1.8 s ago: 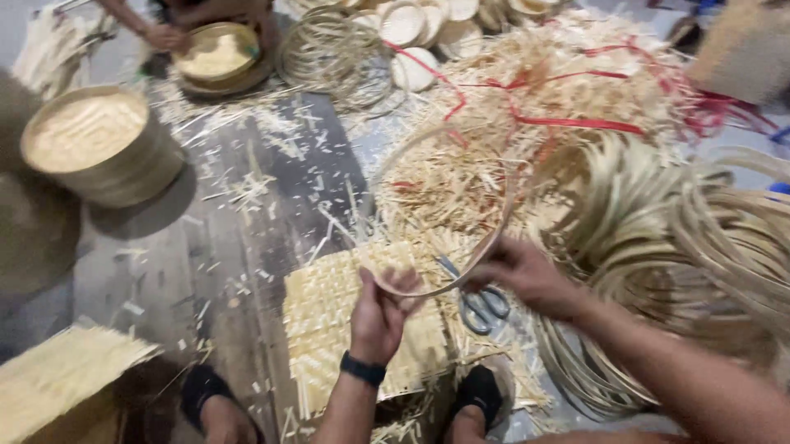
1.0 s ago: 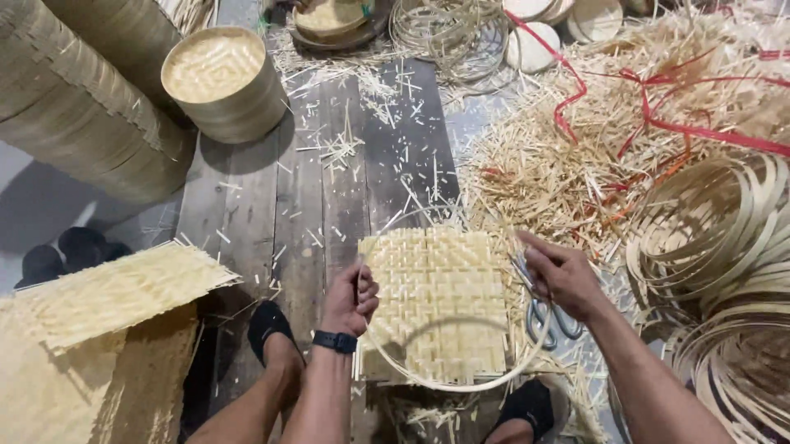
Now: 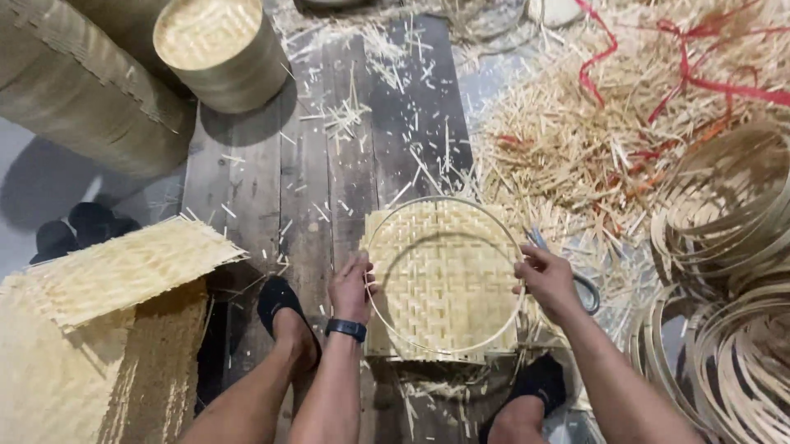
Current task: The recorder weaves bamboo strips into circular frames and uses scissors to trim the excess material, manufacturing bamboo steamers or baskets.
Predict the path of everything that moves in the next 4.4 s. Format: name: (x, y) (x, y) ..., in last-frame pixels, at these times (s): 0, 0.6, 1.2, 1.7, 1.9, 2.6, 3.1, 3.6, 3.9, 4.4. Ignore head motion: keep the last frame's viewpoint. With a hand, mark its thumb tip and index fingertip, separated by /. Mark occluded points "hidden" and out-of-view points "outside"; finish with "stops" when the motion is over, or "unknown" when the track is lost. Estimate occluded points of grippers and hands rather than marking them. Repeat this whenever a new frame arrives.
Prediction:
thin bamboo hoop: (446, 276) (434, 277) (433, 276) (435, 278) (435, 279) (431, 292) (448, 269) (439, 280) (433, 284) (425, 264)
woven bamboo mat: (442, 282) (442, 282) (442, 282) (442, 282) (442, 282) (442, 282) (450, 254) (440, 274) (433, 282) (425, 264)
left hand: (361, 255)/(366, 257) (366, 280)/(360, 270) (368, 285)/(363, 276) (370, 284)/(360, 273) (369, 284)/(364, 277) (363, 281)/(356, 277) (428, 204)/(428, 200) (418, 212)/(414, 221) (408, 221)/(409, 226) (327, 249)/(332, 257)
right hand: (516, 268)/(520, 252) (496, 269)/(502, 259) (495, 262)/(502, 254) (495, 262)/(503, 256) (498, 261)/(507, 256) (484, 280)/(500, 260) (413, 327)/(417, 288) (449, 213)/(451, 227) (480, 229)/(477, 244) (499, 212)/(507, 219)

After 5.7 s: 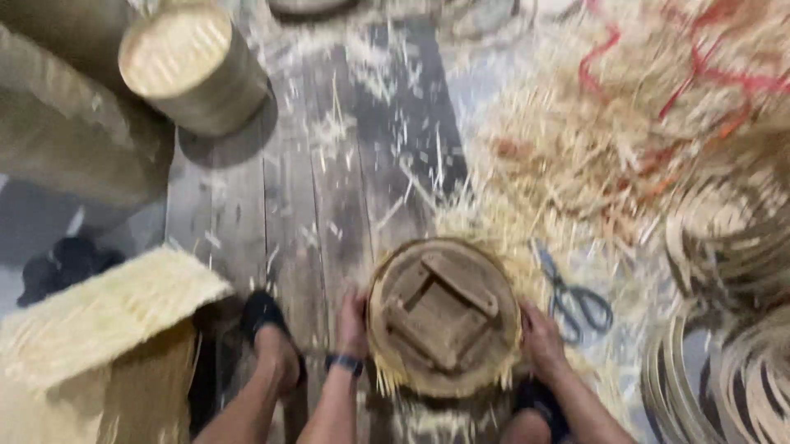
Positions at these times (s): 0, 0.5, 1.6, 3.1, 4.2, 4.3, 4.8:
thin bamboo hoop: (444, 318) (436, 327) (431, 326) (430, 331) (422, 328) (429, 333) (425, 336)
woven bamboo mat: (444, 318) (436, 327) (431, 327) (430, 332) (421, 330) hidden hidden
round wooden mold: (443, 316) (437, 326) (432, 324) (430, 330) (423, 327) (428, 332) (425, 336)
metal scissors: (564, 294) (558, 311) (522, 302) (501, 292) (503, 299) (491, 296) (496, 302)
left hand: (348, 288)/(379, 290) (474, 305)/(425, 270) (461, 362)/(470, 309) (448, 371)/(450, 329) (452, 362)/(435, 300) (455, 375)/(446, 309) (426, 387)/(450, 330)
right hand: (530, 304)/(510, 304) (566, 350)/(585, 327) (518, 314)/(535, 303) (507, 307)/(524, 304) (501, 312)/(525, 305) (502, 313)/(518, 295) (504, 308)/(522, 304)

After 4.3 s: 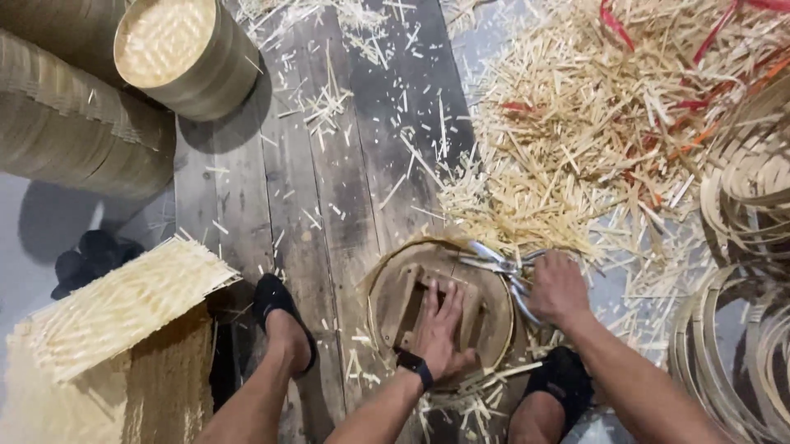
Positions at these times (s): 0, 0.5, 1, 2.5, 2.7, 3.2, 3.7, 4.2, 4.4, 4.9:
thin bamboo hoop: (442, 313) (439, 316) (435, 319) (445, 326) (439, 323) (436, 327) (436, 327) (445, 339) (444, 338) (443, 329)
round wooden mold: (441, 313) (439, 316) (434, 317) (444, 325) (439, 323) (437, 327) (437, 327) (446, 340) (445, 338) (442, 327)
metal scissors: (510, 271) (516, 277) (516, 278) (508, 273) (526, 278) (618, 341) (587, 220) (577, 260) stops
left hand: (471, 355)/(460, 287) (443, 366)/(465, 308) (483, 335)/(440, 294) (437, 359)/(464, 341) (420, 374)/(463, 343) (446, 342)/(452, 310) (447, 323)/(448, 305) (465, 264)/(458, 261) (467, 260)/(455, 256) (386, 285)/(381, 285)
right hand: (524, 287)/(542, 268) (526, 282)/(547, 276) (524, 288)/(544, 278) (519, 291)/(539, 262) (533, 287)/(546, 279) (613, 364)/(624, 365) (574, 222)/(594, 241) (509, 328)/(514, 327) (510, 324)/(513, 327) (513, 342)/(515, 348)

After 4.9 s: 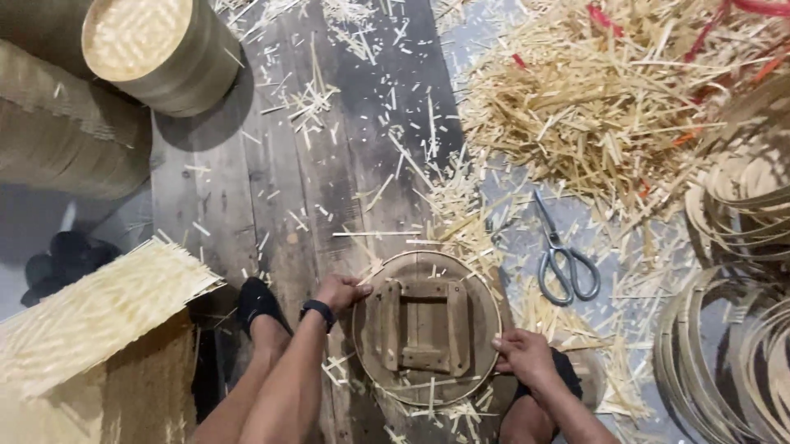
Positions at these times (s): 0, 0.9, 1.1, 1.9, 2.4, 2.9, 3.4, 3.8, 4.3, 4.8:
thin bamboo hoop: (427, 328) (419, 317) (411, 309) (330, 138) (285, 41) stops
woven bamboo mat: hidden hidden hidden (321, 140) (282, 42) stops
round wooden mold: (426, 327) (431, 301) (439, 281) (539, 312) (469, 304) hidden hidden hidden (361, 288) hidden
woven bamboo mat: (101, 314) (101, 314) (101, 314) (101, 314) (112, 311) (405, 268) (431, 296) (426, 307) (427, 312) (430, 304)
left hand: (369, 287)/(364, 287) (397, 345)/(386, 342) (400, 325)/(382, 302) (377, 244)/(374, 240) (156, 304)/(159, 311) (405, 342)/(435, 318) (364, 299)/(350, 295) (368, 305)/(350, 305) (382, 318)/(375, 321) (426, 341)/(438, 293)
right hand: (494, 340)/(497, 345) (494, 300)/(509, 279) (419, 307)/(437, 268) (577, 330)/(558, 301) (535, 287)/(508, 281) (527, 288)/(513, 287) (509, 303)/(518, 293) (433, 344)/(428, 301) (434, 342)/(428, 300) (458, 322)/(456, 292)

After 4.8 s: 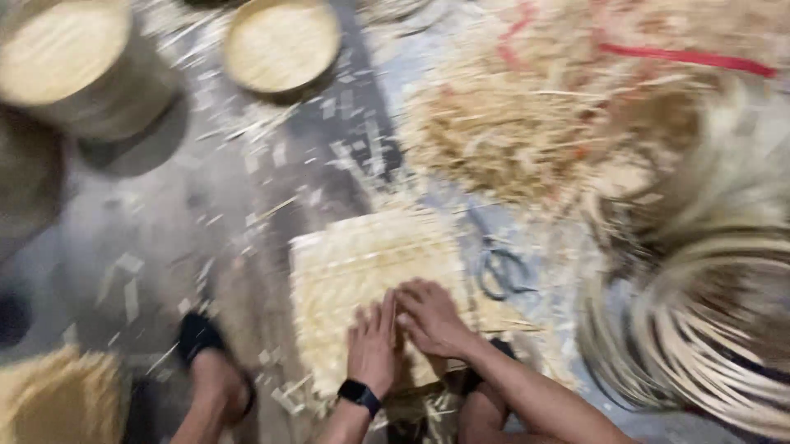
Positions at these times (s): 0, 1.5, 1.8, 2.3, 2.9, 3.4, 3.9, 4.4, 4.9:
woven bamboo mat: (380, 300) (373, 307) (373, 307) (373, 307) (373, 307) (373, 307) (373, 307) (371, 260) (379, 232)
thin bamboo hoop: hidden (428, 279) (426, 283) (394, 257) (389, 285) (392, 280) (393, 286) stops
left hand: (377, 345)/(385, 296) (317, 253)/(331, 269) (311, 253)/(315, 276) (290, 265)/(303, 276) (322, 301)/(315, 297) (326, 294)/(317, 290) (326, 298)/(323, 294) (378, 223)/(376, 207) (374, 212)/(374, 217)
right hand: (406, 317)/(402, 291) (494, 187)/(473, 185) (481, 190)/(472, 197) (484, 215)/(472, 237) (451, 263)/(454, 253) (451, 256)/(454, 246) (455, 263)/(461, 254) (378, 364)/(372, 314) (400, 215)/(398, 214)

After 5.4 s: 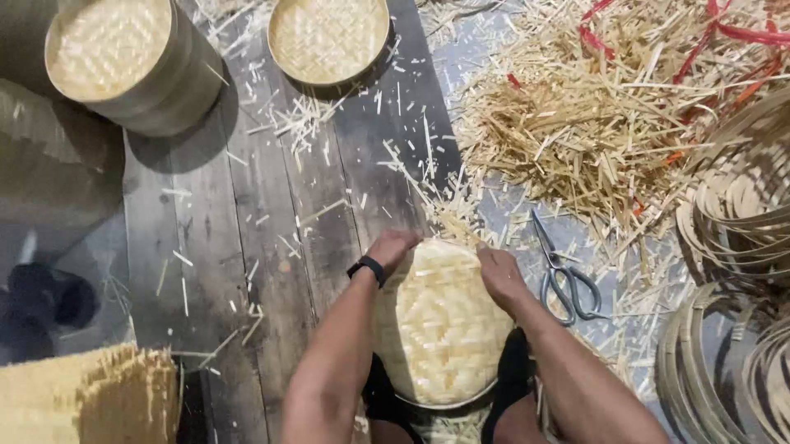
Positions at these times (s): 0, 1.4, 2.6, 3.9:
metal scissors: (559, 271) (559, 271) (543, 314) (505, 299)
woven bamboo mat: (442, 323) (439, 375) (445, 349) (443, 358)
thin bamboo hoop: (442, 324) (430, 331) (424, 331) (421, 341)
left hand: (416, 240)/(418, 244) (342, 311)/(367, 312) (463, 350)/(448, 300) (421, 386)/(455, 342)
right hand: (481, 244)/(482, 267) (503, 299)/(493, 308) (552, 345)/(546, 326) (529, 307)/(533, 296)

